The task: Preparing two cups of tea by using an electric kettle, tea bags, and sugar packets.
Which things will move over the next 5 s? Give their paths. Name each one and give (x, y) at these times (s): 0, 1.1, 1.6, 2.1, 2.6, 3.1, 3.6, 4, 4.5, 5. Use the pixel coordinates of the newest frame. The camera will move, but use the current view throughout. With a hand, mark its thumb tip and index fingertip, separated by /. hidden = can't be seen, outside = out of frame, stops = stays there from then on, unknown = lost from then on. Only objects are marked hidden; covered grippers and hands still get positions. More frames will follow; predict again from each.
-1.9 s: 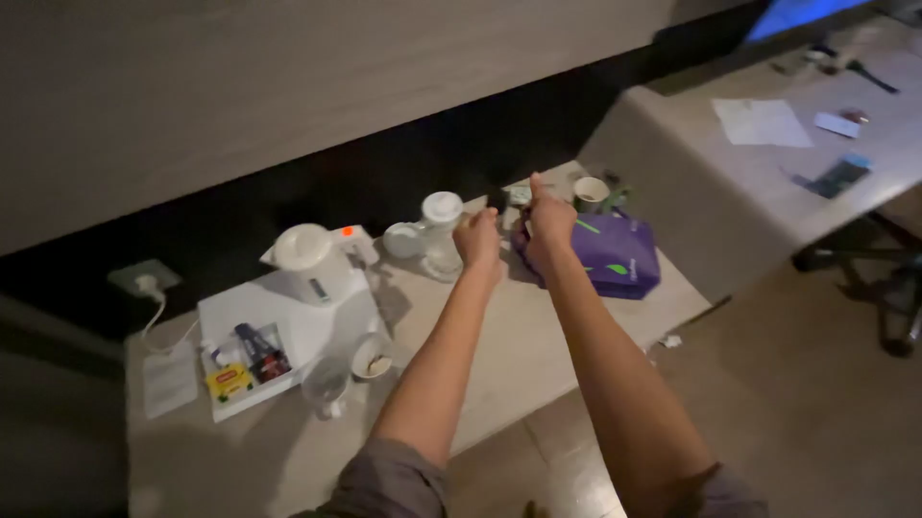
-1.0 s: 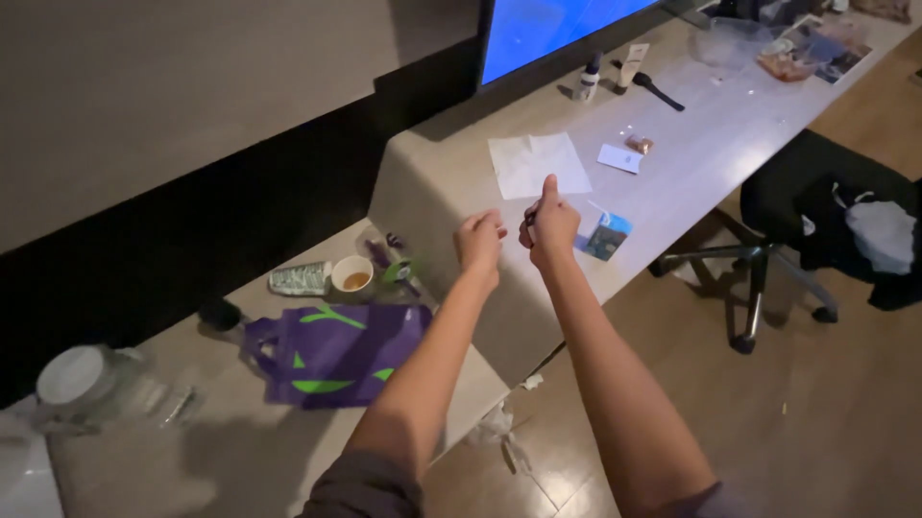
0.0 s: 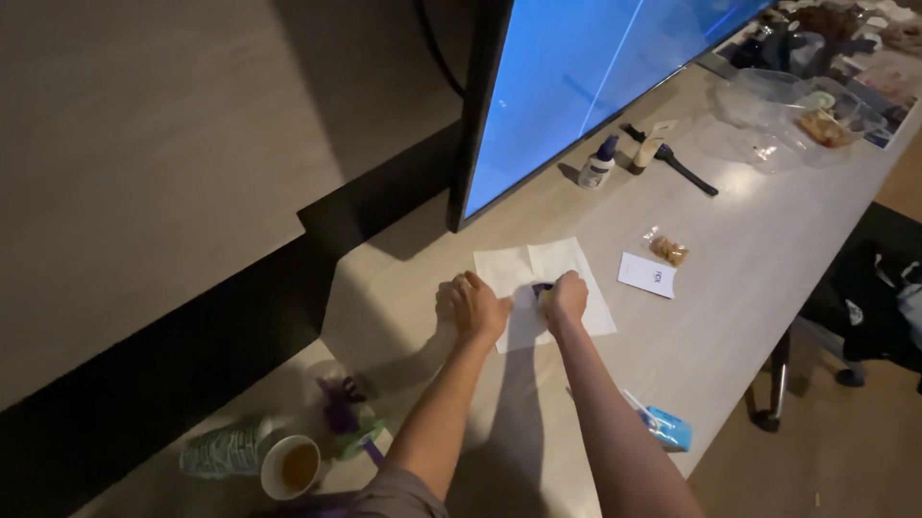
white paper napkin: (536, 281) (451, 295) (278, 433) outside outside outside outside outside hidden hidden
empty tea and sugar wrappers: (542, 291) hidden hidden hidden outside hidden hidden hidden hidden hidden
left hand: (510, 298)/(466, 269) (456, 307)/(476, 297) (282, 405)/(309, 385) outside/(157, 509) outside outside outside outside outside outside
right hand: (573, 272)/(558, 282) (472, 291)/(455, 301) (288, 400)/(295, 392) outside/(143, 483) outside outside outside outside outside outside

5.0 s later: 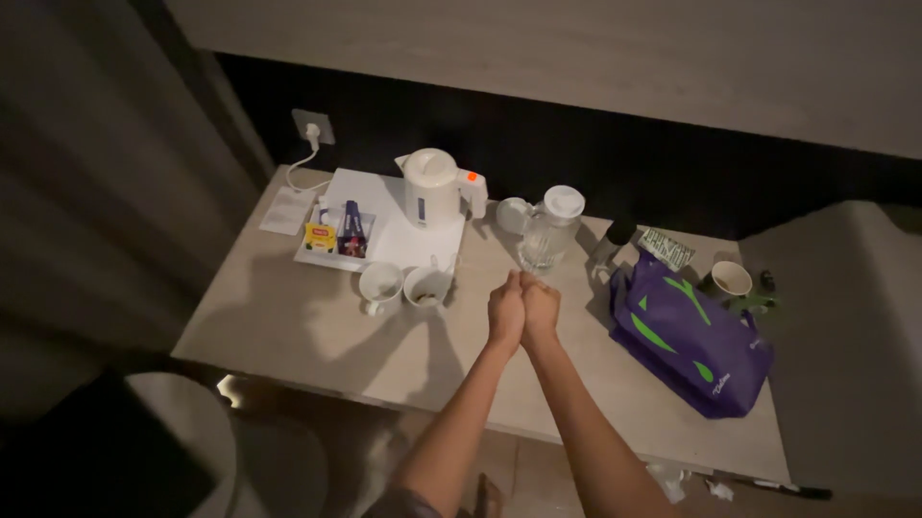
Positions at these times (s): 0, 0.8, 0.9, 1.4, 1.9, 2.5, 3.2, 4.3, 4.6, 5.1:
white paper napkin: hidden (521, 286) (516, 292) (505, 260) (520, 227) (520, 226) (527, 220) (508, 210) stops
glass pitcher with white lid: (552, 227) (552, 227) (552, 227) (552, 227) (552, 227) (552, 227) (552, 227) (584, 208) stops
left hand: (514, 272)/(529, 287) (524, 285)/(523, 274) (520, 297)/(519, 276) (504, 263)/(498, 244) (523, 234)/(519, 219) (525, 228)/(508, 216) (528, 235)/(521, 217) (554, 247)/(559, 223) (547, 239)/(550, 229) (487, 217)/(490, 219)
right hand: (514, 284)/(519, 287) (531, 272)/(518, 284) (519, 280)/(518, 272) (532, 263)/(507, 263) (523, 273)/(521, 278) (505, 255)/(534, 238) (518, 252)/(534, 236) (565, 259)/(593, 251) (555, 271)/(579, 270) (524, 227)/(526, 231)

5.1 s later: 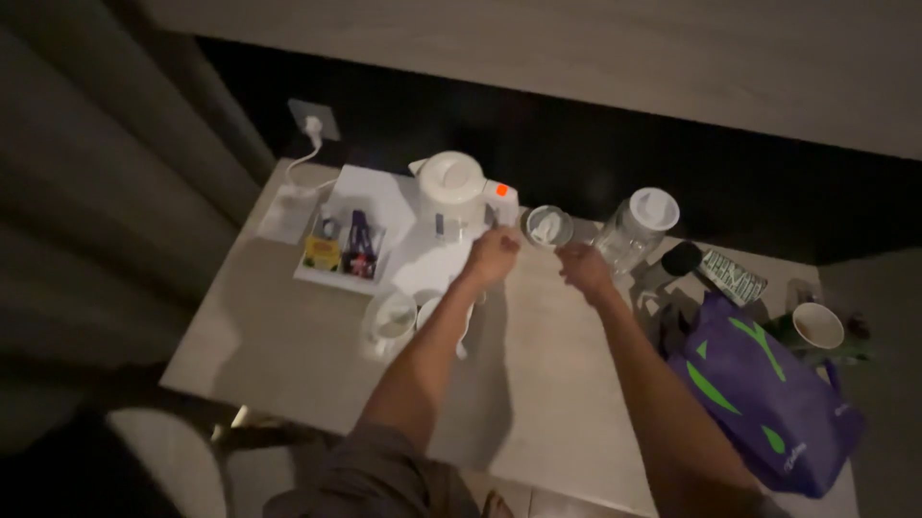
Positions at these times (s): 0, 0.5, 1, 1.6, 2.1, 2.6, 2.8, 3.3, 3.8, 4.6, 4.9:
left hand: (513, 241)/(517, 241) (430, 244)/(434, 243) (376, 250)/(386, 248) (375, 246)/(384, 243) (368, 246)/(376, 240) (379, 250)/(382, 247) (386, 235)/(391, 234) (391, 236)/(390, 236) (380, 235)/(381, 236) (377, 238)/(380, 240) (375, 241)/(381, 240)
right hand: (557, 251)/(557, 252) (526, 236)/(527, 237) (509, 238)/(507, 236) (492, 236)/(492, 236) (497, 236)/(500, 236) (488, 226)/(485, 233) (488, 224)/(485, 230) (486, 226)/(486, 232) (484, 233)/(483, 236) (478, 232)/(480, 233) (476, 238)/(480, 238)

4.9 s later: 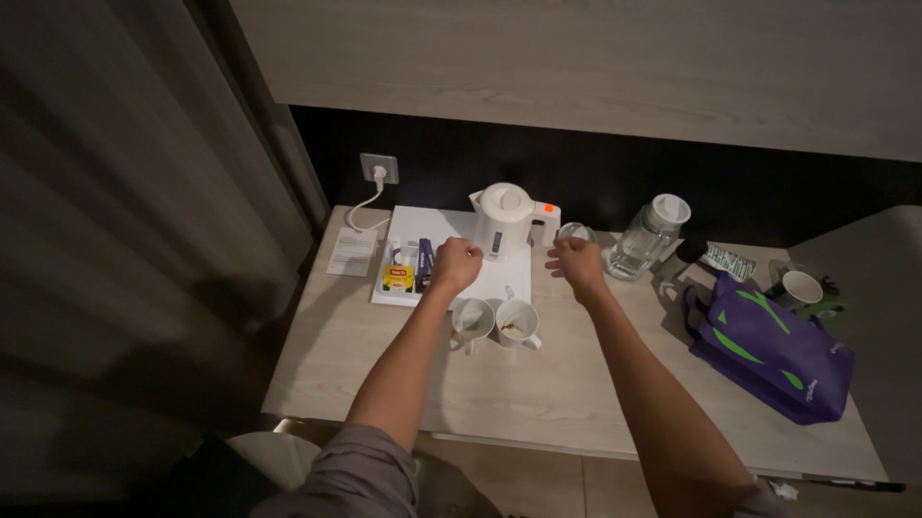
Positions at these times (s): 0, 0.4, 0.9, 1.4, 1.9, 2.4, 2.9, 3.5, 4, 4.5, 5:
left hand: (478, 251)/(478, 251) (480, 251)/(481, 253) (478, 249)/(480, 251) (479, 248)/(479, 252) (479, 249)/(480, 251) (479, 248)/(478, 251) (480, 247)/(479, 248) (480, 245)/(478, 249) (497, 236)/(496, 241) (496, 230)/(495, 234) (460, 217)/(460, 220)
right hand: (558, 241)/(555, 243) (556, 240)/(554, 241) (557, 243)/(553, 243) (557, 243)/(554, 244) (558, 243)/(554, 245) (558, 244)/(556, 244) (550, 243)/(547, 247) (546, 242)/(542, 250) (550, 236)/(546, 242) (537, 228)/(531, 233) (486, 213)/(480, 214)

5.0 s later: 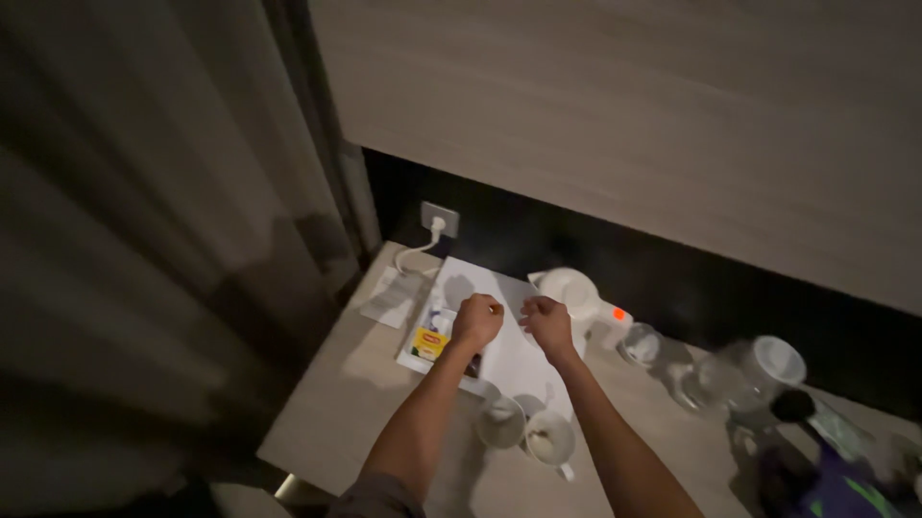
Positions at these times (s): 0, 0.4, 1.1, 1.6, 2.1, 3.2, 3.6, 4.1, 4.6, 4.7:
white kettle plug with cord: (438, 226) (438, 226) (439, 234) (446, 238) (448, 246) (411, 327) (411, 333) (397, 325) (384, 318) (384, 318)
left hand: (500, 307)/(500, 308) (446, 270)/(449, 272) (446, 239)/(439, 242) (449, 244)/(438, 248) (452, 250)/(441, 246) (399, 330)/(405, 311) (397, 329)/(401, 324) (418, 282)/(416, 273) (512, 262)/(510, 258) (524, 266)/(521, 263)
right hand: (531, 303)/(524, 301) (471, 268)/(466, 264) (457, 246)/(458, 250) (452, 238)/(458, 241) (460, 247)/(459, 246) (443, 291)/(441, 290) (440, 289)/(435, 288) (441, 270)/(441, 275) (554, 267)/(551, 269) (572, 273)/(569, 276)

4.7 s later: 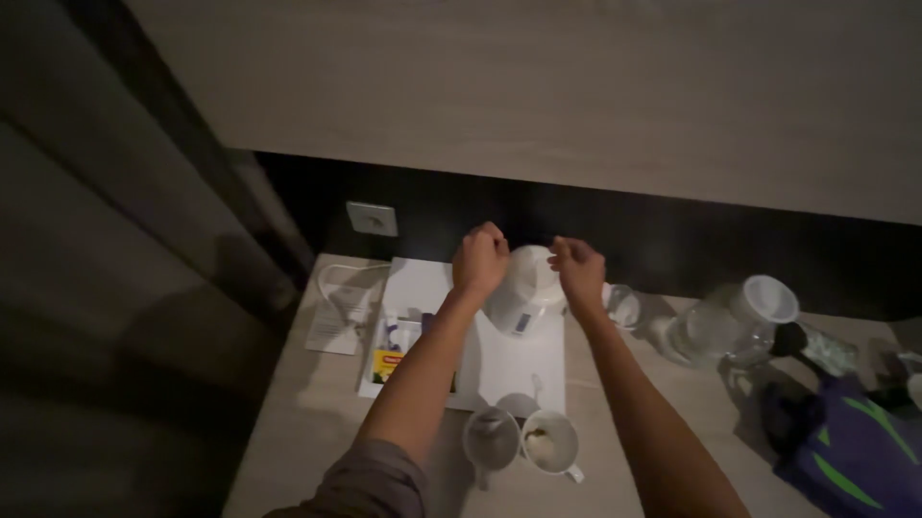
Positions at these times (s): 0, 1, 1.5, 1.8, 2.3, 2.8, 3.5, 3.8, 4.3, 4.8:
left hand: (502, 240)/(498, 236) (540, 252)/(539, 253) (533, 249)/(531, 251) (534, 249)/(531, 250) (535, 252)/(532, 252) (536, 252)/(534, 252) (534, 251)/(534, 250) (534, 251)/(533, 251) (538, 249)/(536, 247) (520, 247)/(521, 246)
right hand: (557, 237)/(554, 241) (591, 297)/(606, 272) (589, 303)/(599, 281) (584, 301)/(598, 280) (583, 306)/(593, 288) (588, 286)/(592, 283) (611, 284)/(598, 279) (606, 287)/(597, 281) (612, 288)/(607, 291) (584, 301)/(598, 280)

